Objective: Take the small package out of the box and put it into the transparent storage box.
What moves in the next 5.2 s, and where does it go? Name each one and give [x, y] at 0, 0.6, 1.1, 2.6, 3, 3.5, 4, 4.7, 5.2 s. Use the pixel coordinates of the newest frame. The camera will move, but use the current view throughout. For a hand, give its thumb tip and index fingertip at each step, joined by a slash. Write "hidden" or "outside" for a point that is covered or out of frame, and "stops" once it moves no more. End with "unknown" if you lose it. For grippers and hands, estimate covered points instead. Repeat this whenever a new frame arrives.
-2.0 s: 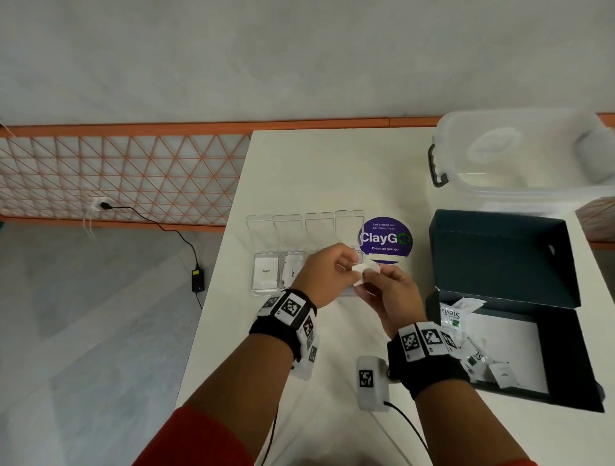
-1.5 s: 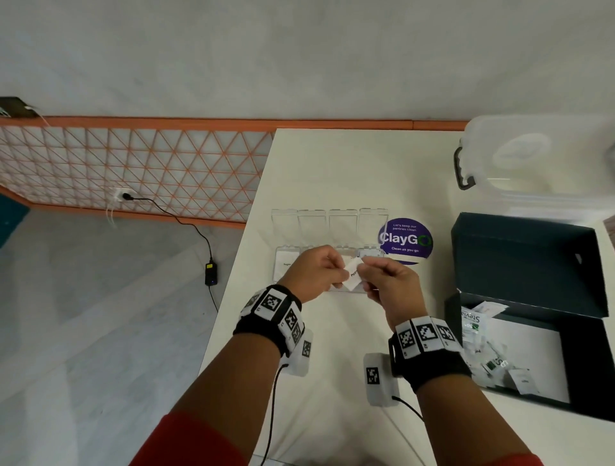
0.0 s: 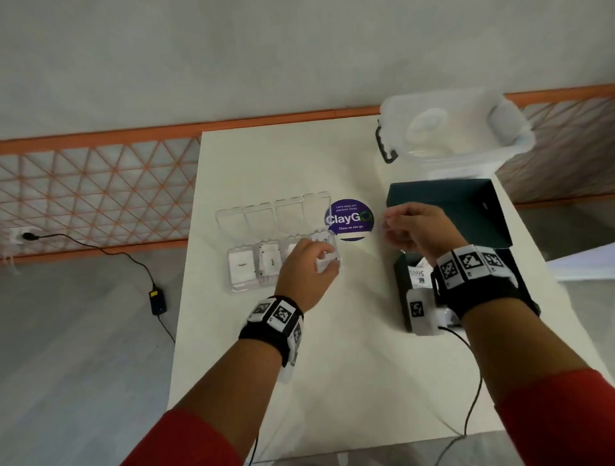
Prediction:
bunch of small white packets: [421, 277] [458, 297] [458, 301] [434, 295] [434, 295] [438, 309] [437, 311] [460, 292] [435, 314]
left hand: [336, 261]/[333, 251] [422, 291]/[403, 264] [412, 295]/[398, 268] [414, 299]/[401, 273] stops
right hand: [388, 220]/[384, 218] [427, 278]/[420, 279] [437, 286]/[422, 286] [426, 257]/[422, 241] [450, 260]/[451, 261] [417, 293]/[412, 281] [442, 321]/[414, 300] [454, 293]/[458, 282] [447, 314]/[417, 305]

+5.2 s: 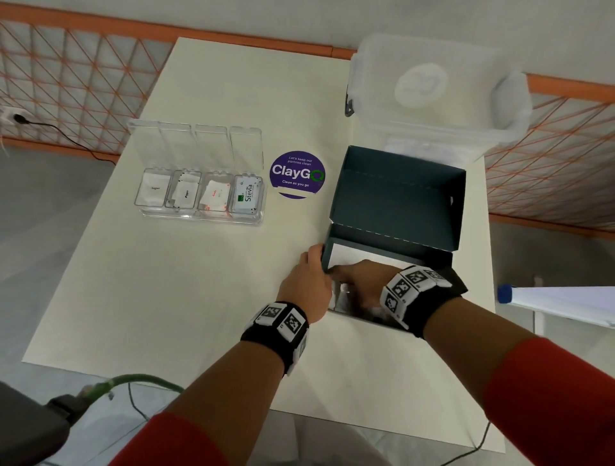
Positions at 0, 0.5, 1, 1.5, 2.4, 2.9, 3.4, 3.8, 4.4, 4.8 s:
bunch of small white packets: [342, 296] [339, 299] [386, 300] [363, 300] [355, 295] [351, 292] [374, 270] [392, 278] [353, 245] [271, 209]
white Stevia packet: hidden hidden hidden hidden hidden hidden hidden hidden [324, 242] [240, 201]
left hand: [325, 273]/[323, 245] [324, 273]/[323, 246] [324, 274]/[323, 247] [324, 272]/[322, 245] [324, 273]/[322, 246] [326, 271]/[324, 246] [348, 279]/[353, 269] [381, 301]/[371, 292] [317, 240]/[317, 234] [237, 206]/[234, 191]
right hand: [353, 300]/[330, 282] [348, 306]/[338, 297] [401, 308]/[398, 297] [377, 318]/[363, 307] [335, 300]/[333, 291] [354, 306]/[358, 296] [377, 279]/[383, 275] [381, 297]/[390, 289] [341, 251]/[341, 241] [252, 220]/[251, 201]

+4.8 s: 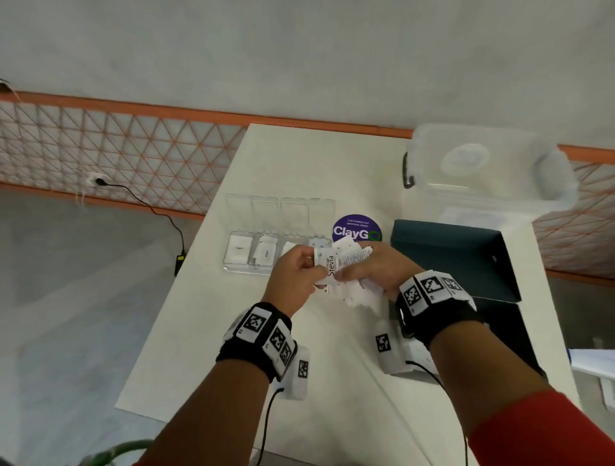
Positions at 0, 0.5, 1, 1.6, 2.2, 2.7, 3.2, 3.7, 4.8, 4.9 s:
bunch of small white packets: [356, 272] [352, 248] [358, 265] [423, 276] [489, 300] [485, 302] [485, 302] [465, 302] [315, 246] [319, 247]
white Stevia packet: [327, 264] [308, 245] [324, 254] [318, 256] [318, 256] [318, 256] [318, 256] [318, 256] hidden hidden
white packet with red print: hidden hidden hidden hidden hidden hidden [463, 327] [443, 277] [286, 246] [291, 248]
left hand: [325, 269]/[324, 256] [298, 242]/[303, 234] [317, 248]/[323, 245] [430, 233]/[435, 244] [427, 356]/[433, 344] [419, 344]/[425, 335] [454, 332]/[455, 327] [439, 274]/[442, 273] [282, 244]/[289, 233] [288, 248]/[294, 237]
right hand: [338, 281]/[334, 264] [339, 254]/[344, 244] [345, 265]/[352, 254] [411, 255]/[406, 257] [479, 280]/[477, 286] [476, 282]/[474, 288] [474, 283]/[472, 289] [450, 285]/[450, 285] [299, 240]/[304, 237] [303, 240]/[309, 238]

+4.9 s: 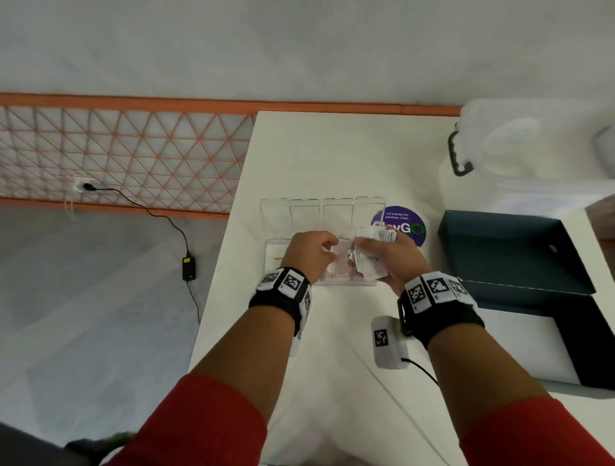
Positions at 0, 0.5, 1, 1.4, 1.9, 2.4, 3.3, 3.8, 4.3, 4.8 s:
bunch of small white packets: [372, 252] [375, 259] [379, 258] [387, 260] [387, 264] [375, 270] [399, 263] [427, 262] [423, 264] [399, 270]
white packet with red print: hidden hidden [348, 242] [338, 258] [343, 257] hidden hidden hidden hidden hidden
white Stevia packet: hidden hidden hidden hidden hidden [355, 263] [369, 242] [379, 249] [382, 254] [376, 264]
left hand: [333, 254]/[337, 241] [345, 237]/[348, 237] [343, 231]/[343, 226] [337, 242]/[339, 240] [345, 261]/[346, 258] [367, 273]/[363, 249] [357, 239]/[360, 244] [365, 248]/[365, 235] [365, 254]/[376, 246] [365, 246]/[376, 242]
right hand: [355, 245]/[357, 241] [370, 256]/[366, 241] [370, 250]/[366, 239] [379, 251]/[376, 239] [381, 255]/[376, 243] [362, 261]/[358, 249] [387, 254]/[384, 245] [418, 248]/[418, 242] [412, 252]/[413, 246] [383, 259]/[382, 253]

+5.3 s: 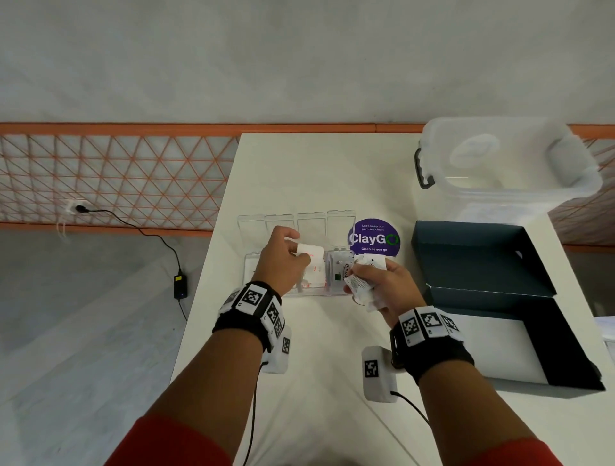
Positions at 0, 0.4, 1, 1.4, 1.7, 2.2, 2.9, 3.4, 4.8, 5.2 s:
bunch of small white packets: [367, 279] [369, 276] [361, 272] [363, 272] [372, 274] [390, 275] [383, 271] [357, 268] [309, 265] [311, 260]
white Stevia packet: hidden hidden hidden [338, 271] [330, 256] [346, 266] [347, 267] hidden hidden hidden
white sugar packet: hidden hidden hidden hidden hidden hidden hidden [339, 268] [256, 272] hidden
left hand: [305, 254]/[300, 238] [314, 259]/[318, 249] [318, 270]/[322, 267] [351, 281]/[349, 261] [316, 260]/[324, 252] [335, 262]/[345, 255] [342, 267]/[345, 259] [350, 272]/[335, 258] [249, 263]/[254, 253] [299, 274]/[287, 251]
right hand: [353, 270]/[353, 264] [355, 267]/[355, 263] [359, 266]/[350, 253] [348, 265]/[347, 252] [356, 265]/[356, 254] [371, 267]/[374, 255] [368, 261]/[367, 250] [347, 264]/[343, 251] [316, 274]/[298, 247] [302, 269]/[297, 247]

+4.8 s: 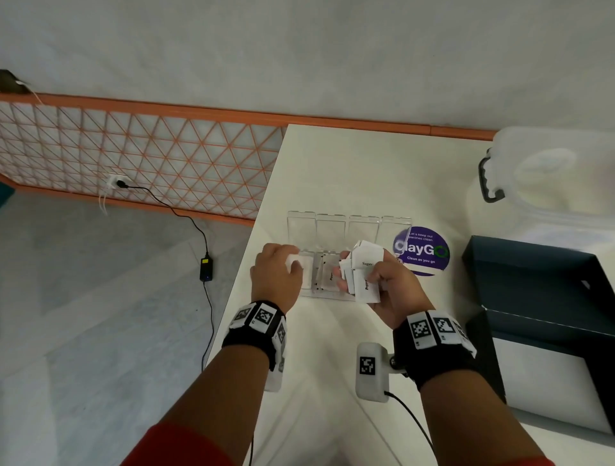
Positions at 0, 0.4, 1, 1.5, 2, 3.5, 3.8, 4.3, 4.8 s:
bunch of small white packets: [361, 271] [363, 266] [367, 263] [381, 265] [389, 262] [447, 268] [428, 268] [411, 268] [403, 268]
small white pepper packet: hidden [341, 268] [323, 259] [330, 271] hidden hidden hidden hidden hidden
white Stevia packet: hidden [364, 283] [360, 278] [370, 278] [366, 276] [393, 277] hidden hidden hidden
white sugar packet: hidden hidden hidden hidden hidden hidden hidden [390, 269] [361, 259]
left hand: [295, 261]/[301, 251] [351, 279]/[340, 254] [322, 252]/[329, 249] [327, 274]/[333, 264] [360, 275]/[361, 266] [402, 281]/[397, 268] [396, 277]/[393, 266] [380, 263]/[376, 243] [356, 263]/[358, 250]
right hand: [368, 281]/[351, 251] [353, 274]/[348, 251] [359, 273]/[356, 246] [369, 275]/[369, 248] [367, 275]/[371, 257] [423, 269]/[433, 253] [421, 270]/[418, 254] [396, 273]/[391, 260] [386, 276]/[386, 262]

